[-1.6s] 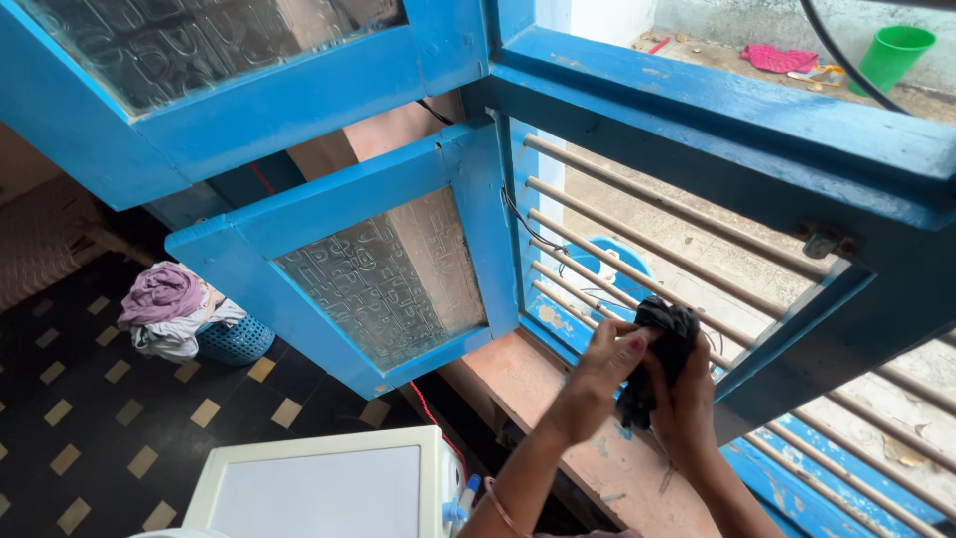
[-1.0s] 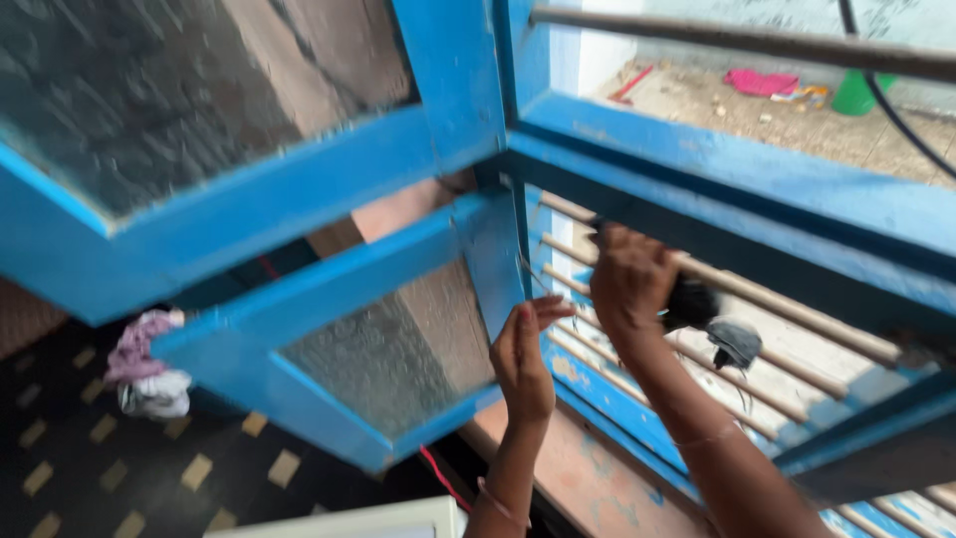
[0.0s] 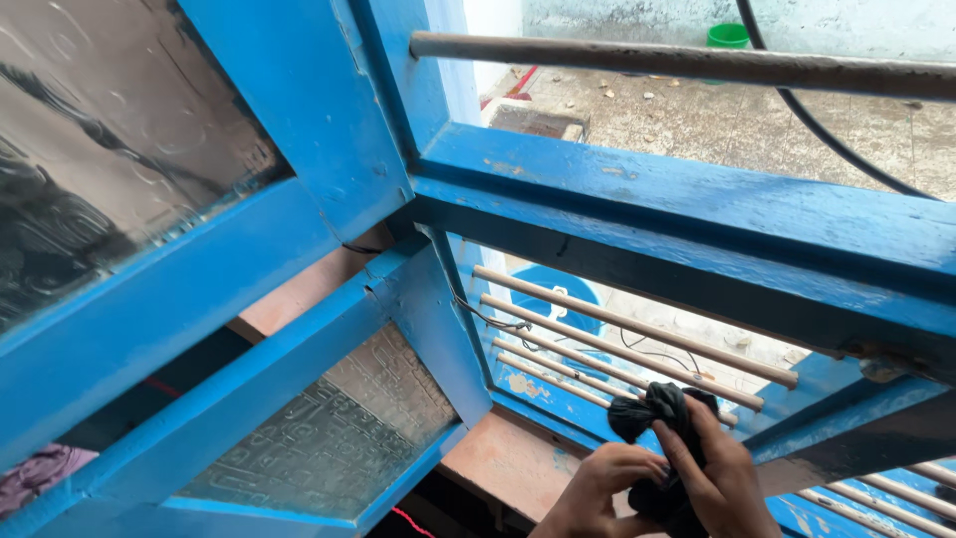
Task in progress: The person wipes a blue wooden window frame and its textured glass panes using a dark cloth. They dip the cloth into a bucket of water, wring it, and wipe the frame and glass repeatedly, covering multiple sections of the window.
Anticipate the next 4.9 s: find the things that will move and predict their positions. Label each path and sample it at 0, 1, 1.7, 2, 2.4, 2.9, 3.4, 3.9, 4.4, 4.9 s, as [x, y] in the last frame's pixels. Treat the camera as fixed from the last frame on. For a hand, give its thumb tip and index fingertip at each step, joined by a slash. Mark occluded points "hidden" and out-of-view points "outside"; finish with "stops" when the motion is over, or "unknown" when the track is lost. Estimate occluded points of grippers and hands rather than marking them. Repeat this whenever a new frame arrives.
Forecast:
dark cloth: [668, 441] [633, 466] [602, 482] [587, 462] [648, 364] [493, 313] [459, 283] [465, 302] [504, 359] [605, 391]
left hand: [653, 523]/[659, 488] [578, 410]/[596, 421] [551, 438]/[556, 428] [514, 429]/[513, 404] [612, 423]/[590, 367] [518, 370]/[490, 338] [531, 360]/[510, 345] [503, 380]/[509, 364] [540, 375]/[527, 386] [612, 404]/[599, 396]
right hand: [663, 428]/[664, 399] [650, 472]/[650, 497] [667, 451]/[637, 435] [675, 446]/[664, 405] [635, 387]/[699, 349] [493, 242]/[499, 248] [461, 297]/[456, 246] [475, 270]/[464, 273] [483, 278]/[493, 282] [624, 342]/[632, 339]

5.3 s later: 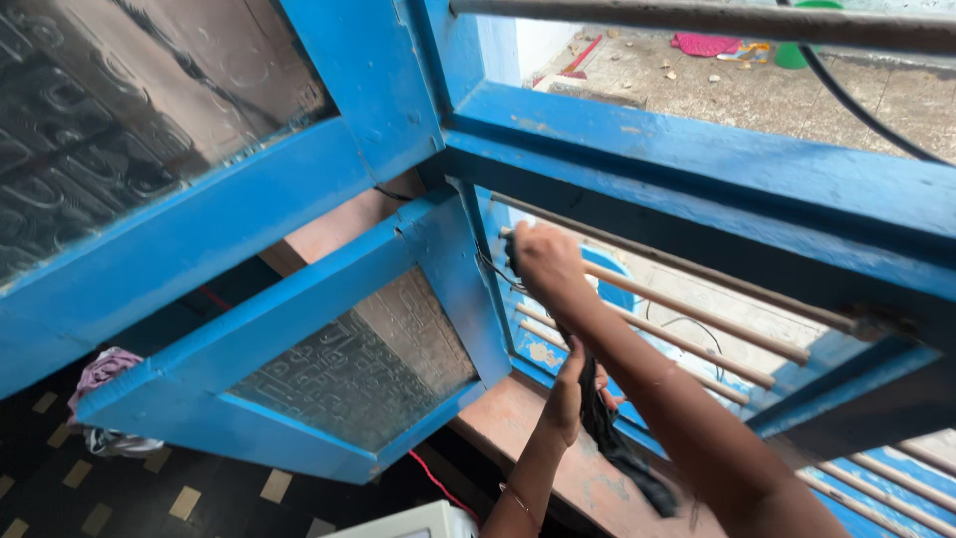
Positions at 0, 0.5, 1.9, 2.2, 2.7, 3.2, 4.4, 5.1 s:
dark cloth: [593, 396] [705, 441] [819, 421] [903, 409] [932, 402] [911, 399] [859, 441] [723, 375]
left hand: [575, 347]/[601, 365] [703, 455]/[691, 461] [725, 430]/[717, 348] [861, 409]/[874, 341] [880, 394]/[894, 330] [876, 337]/[889, 294] [829, 408]/[829, 346] [704, 328]/[712, 304]
right hand: [531, 245]/[535, 248] [731, 341]/[738, 309] [877, 451]/outside [916, 438]/outside [941, 436]/outside [867, 435]/outside [844, 462]/[940, 465] [720, 402]/[739, 376]

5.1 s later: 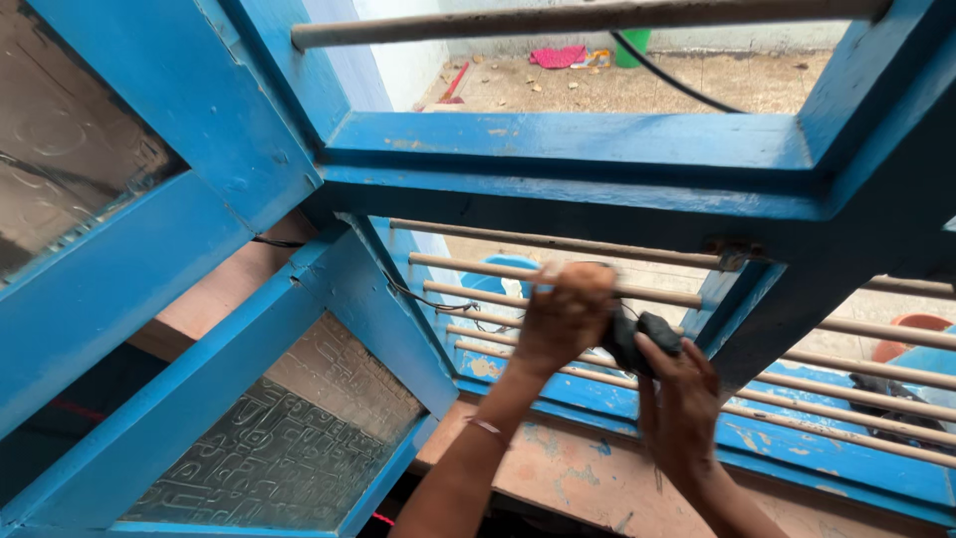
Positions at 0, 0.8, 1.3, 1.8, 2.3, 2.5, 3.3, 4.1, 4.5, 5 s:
dark cloth: [633, 338] [465, 376] [488, 405] [492, 425] [482, 389] [486, 394] [487, 385] [477, 373] [552, 404] [493, 420]
left hand: [609, 299]/[609, 275] [450, 360]/[455, 345] [462, 388]/[469, 372] [462, 413]/[468, 397] [463, 420]/[471, 402] [463, 423]/[471, 406] [500, 431]/[495, 419] [485, 400]/[489, 394] [492, 406]/[513, 400] [460, 422]/[477, 408]
right hand: [638, 364]/[646, 335] [433, 276]/[422, 233] [431, 309]/[431, 255] [460, 336]/[425, 296] [438, 297]/[440, 284] [453, 295]/[454, 283] [453, 289]/[459, 286] [454, 290]/[457, 292] [620, 337]/[618, 336] [506, 335]/[488, 306]

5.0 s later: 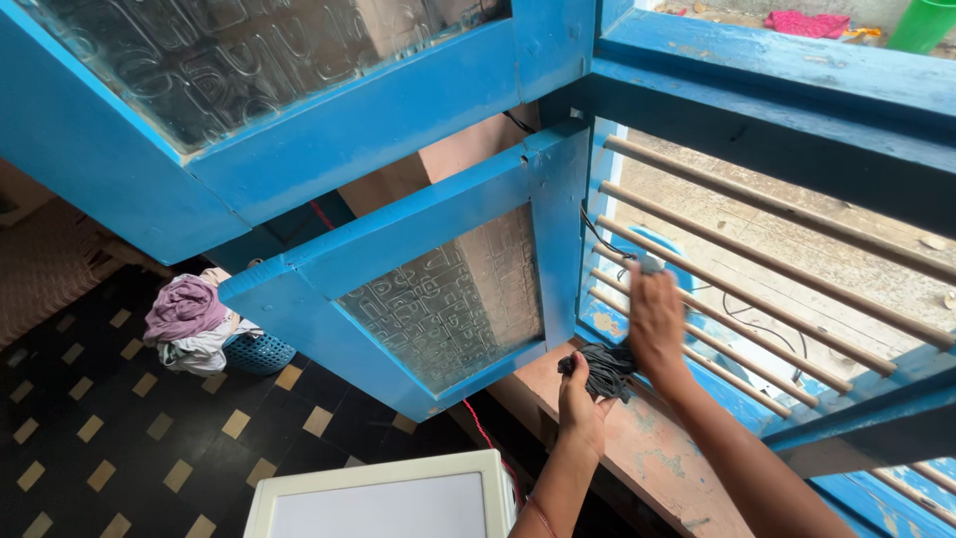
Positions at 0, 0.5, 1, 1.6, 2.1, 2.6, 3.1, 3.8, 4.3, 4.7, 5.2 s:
dark cloth: [606, 368] [595, 337] [626, 369] [576, 374] [648, 390] [604, 370] [603, 381] [567, 376] [559, 385] [557, 391] [560, 378]
left hand: [578, 355]/[593, 351] [563, 346]/[580, 341] [582, 358]/[599, 355] [551, 368]/[568, 365] [599, 375]/[619, 378] [586, 365]/[600, 364] [568, 370]/[584, 369] [542, 372]/[555, 368] [532, 380]/[549, 375] [527, 385]/[545, 381] [527, 388]/[547, 387]
right hand: [650, 296]/[643, 262] [593, 246]/[593, 247] [712, 325]/[697, 310] [602, 302]/[610, 265] [736, 371]/[732, 345] [598, 290]/[599, 282] [602, 294]/[609, 278] [572, 301]/[592, 266] [570, 316]/[592, 276] [569, 320]/[591, 281] [573, 313]/[598, 274]

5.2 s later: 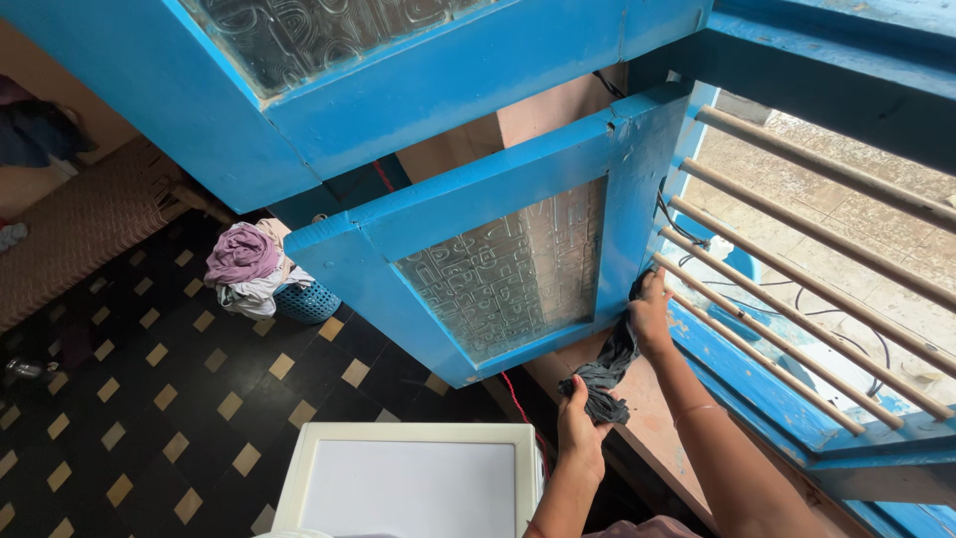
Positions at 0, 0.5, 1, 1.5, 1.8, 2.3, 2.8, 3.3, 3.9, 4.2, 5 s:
dark cloth: [606, 371] [604, 387] [609, 351] [649, 364] [616, 364] [674, 383] [654, 364] [779, 408] [925, 439] [846, 472] [852, 467]
left hand: [573, 377]/[594, 379] [580, 381]/[596, 381] [571, 364]/[591, 366] [580, 365]/[599, 366] [592, 363]/[607, 365] [629, 366]/[645, 371] [652, 366]/[658, 366] [780, 382]/[789, 387] [935, 440]/outside [935, 410]/[937, 413] outside
right hand: [627, 305]/[659, 266] [618, 315]/[645, 275] [643, 284]/[656, 257] [726, 357]/[742, 348] [651, 301]/[656, 300] [764, 369]/[764, 372] [677, 317]/[677, 309] [805, 434]/[821, 406] [881, 522]/[889, 509] [844, 508]/[844, 490] [889, 498]/[883, 479]

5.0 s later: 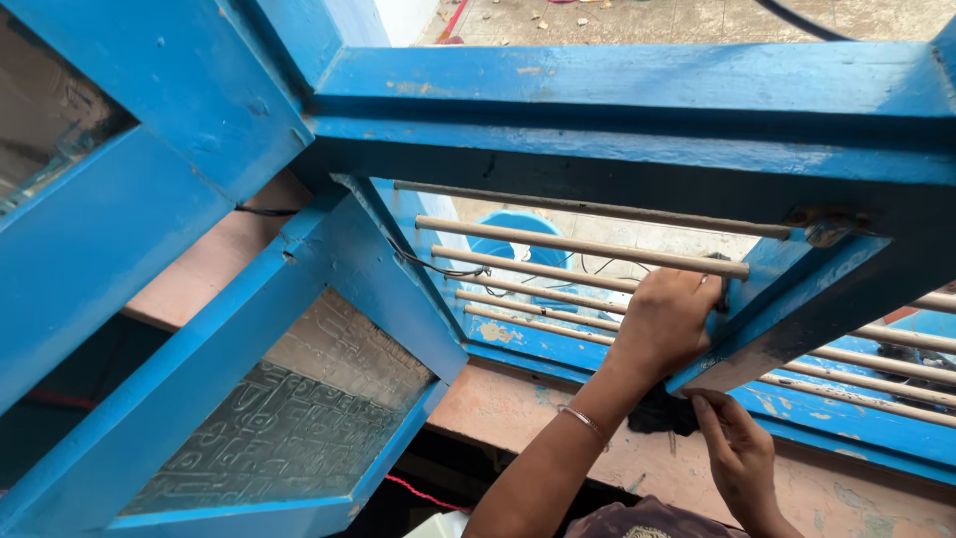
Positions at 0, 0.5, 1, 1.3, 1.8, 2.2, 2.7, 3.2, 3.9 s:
dark cloth: [663, 407] [694, 388] [684, 404] [696, 422] [678, 422] [687, 378] [688, 434] [682, 436] [673, 448]
left hand: [699, 310]/[711, 293] [690, 359]/[687, 324] [688, 354]/[690, 320] [686, 385]/[687, 364] [689, 333]/[690, 327] [691, 394]/[694, 374] [669, 376]/[670, 387] [664, 354]/[662, 355] [654, 392]/[652, 372]
right hand: [698, 412]/[690, 396] [714, 421]/[705, 408] [720, 429]/[705, 418] [729, 425]/[712, 415] [721, 425]/[704, 414] [711, 427]/[698, 416] [709, 433]/[698, 423] [716, 436]/[704, 426] [703, 444]/[691, 435]

